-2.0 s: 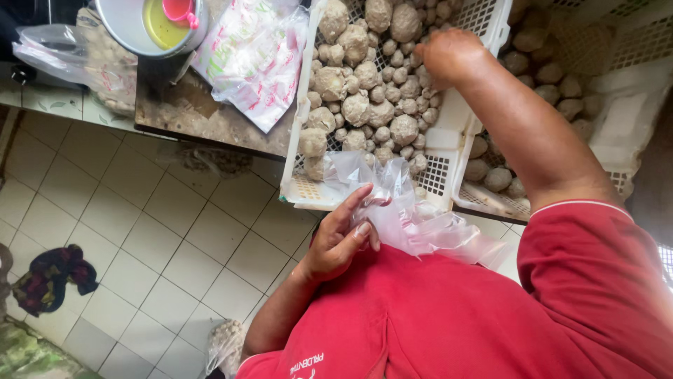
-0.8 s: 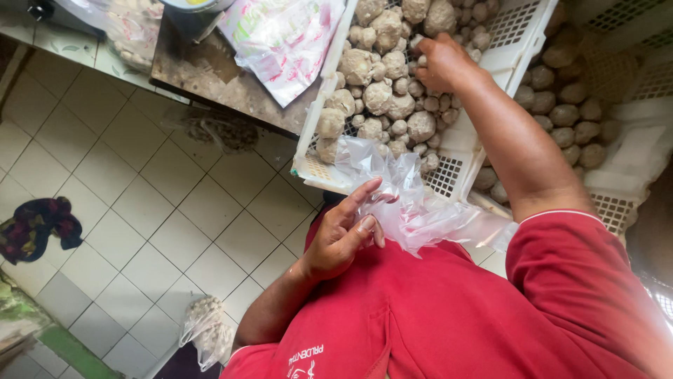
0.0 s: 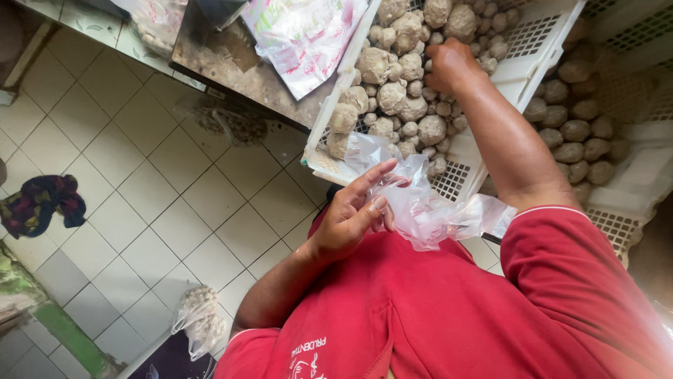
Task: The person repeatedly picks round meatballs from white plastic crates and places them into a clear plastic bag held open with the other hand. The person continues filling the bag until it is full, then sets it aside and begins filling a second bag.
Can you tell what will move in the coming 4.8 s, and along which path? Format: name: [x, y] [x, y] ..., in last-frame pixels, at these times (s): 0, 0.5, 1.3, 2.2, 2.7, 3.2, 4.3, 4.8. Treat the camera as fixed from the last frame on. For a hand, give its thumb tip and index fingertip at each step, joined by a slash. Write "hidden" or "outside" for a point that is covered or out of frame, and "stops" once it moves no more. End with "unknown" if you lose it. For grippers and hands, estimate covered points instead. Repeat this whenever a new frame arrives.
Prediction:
clear plastic bag: [419, 200] [436, 211] [443, 183] [433, 159] [461, 183] [436, 201] [422, 186] [418, 177]
handful of small meatballs: [431, 57] [489, 83] [513, 108] hidden hidden [433, 187] hidden hidden
left hand: [382, 202]/[393, 162] [396, 195]/[409, 155] [443, 122]/[463, 64] [447, 216]/[510, 156] [400, 201]/[396, 159] [395, 163]/[404, 183] [385, 189]/[395, 200] [384, 181]/[394, 192]
right hand: [430, 79]/[429, 55] [510, 74]/[495, 59] [572, 87]/[528, 71] [482, 169]/[449, 157] [484, 196]/[521, 157] [455, 249]/[461, 193] [453, 78]/[485, 51] [457, 85]/[465, 67]

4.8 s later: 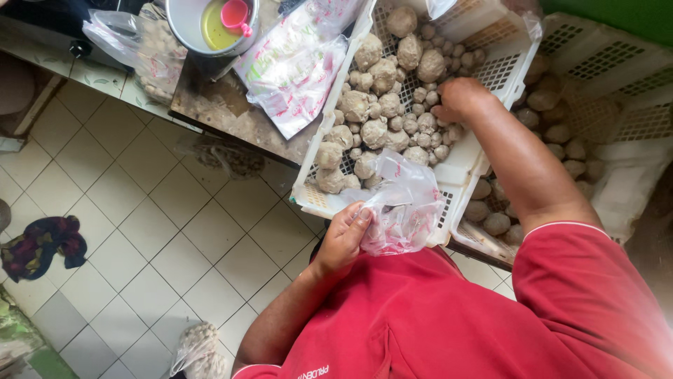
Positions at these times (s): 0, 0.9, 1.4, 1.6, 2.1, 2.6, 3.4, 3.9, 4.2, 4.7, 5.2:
clear plastic bag: [400, 205] [390, 199] [391, 201] [390, 200] [395, 193] [393, 194] [392, 193] [398, 178] [391, 189] [409, 216] [405, 213]
handful of small meatballs: hidden hidden hidden hidden [466, 111] [431, 95] [431, 85] [399, 222] [410, 223] [415, 210] [408, 184]
left hand: [368, 211]/[379, 221] [359, 210]/[373, 216] [366, 208]/[377, 217] [365, 208]/[378, 215] [371, 201]/[388, 202] [374, 208]/[388, 212] [362, 211]/[375, 215] [361, 213]/[380, 194] [377, 234]/[397, 214] [359, 221]/[376, 202] [376, 227]/[396, 222]
right hand: [435, 112]/[441, 95] [451, 130]/[435, 105] [449, 129]/[434, 111] [442, 116]/[439, 99] [502, 106]/[480, 81] [428, 97]/[427, 82] [427, 84]/[424, 72] [420, 208]/[390, 195] [423, 208]/[405, 196] [449, 226]/[454, 203] [472, 110]/[482, 90]

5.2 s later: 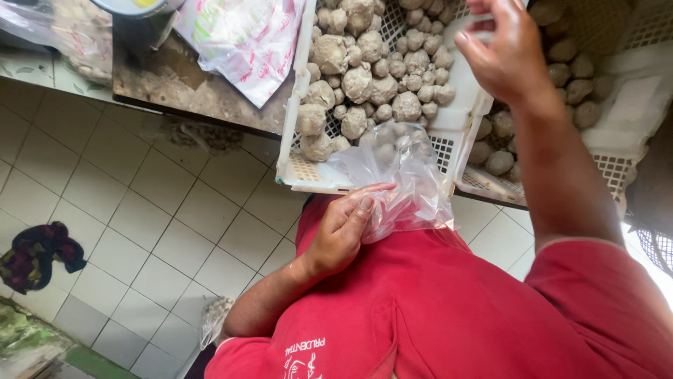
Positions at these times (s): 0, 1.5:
left hand: [369, 199]/[391, 189] [366, 180]/[389, 166]
right hand: [464, 45]/[475, 19] [422, 5]/outside

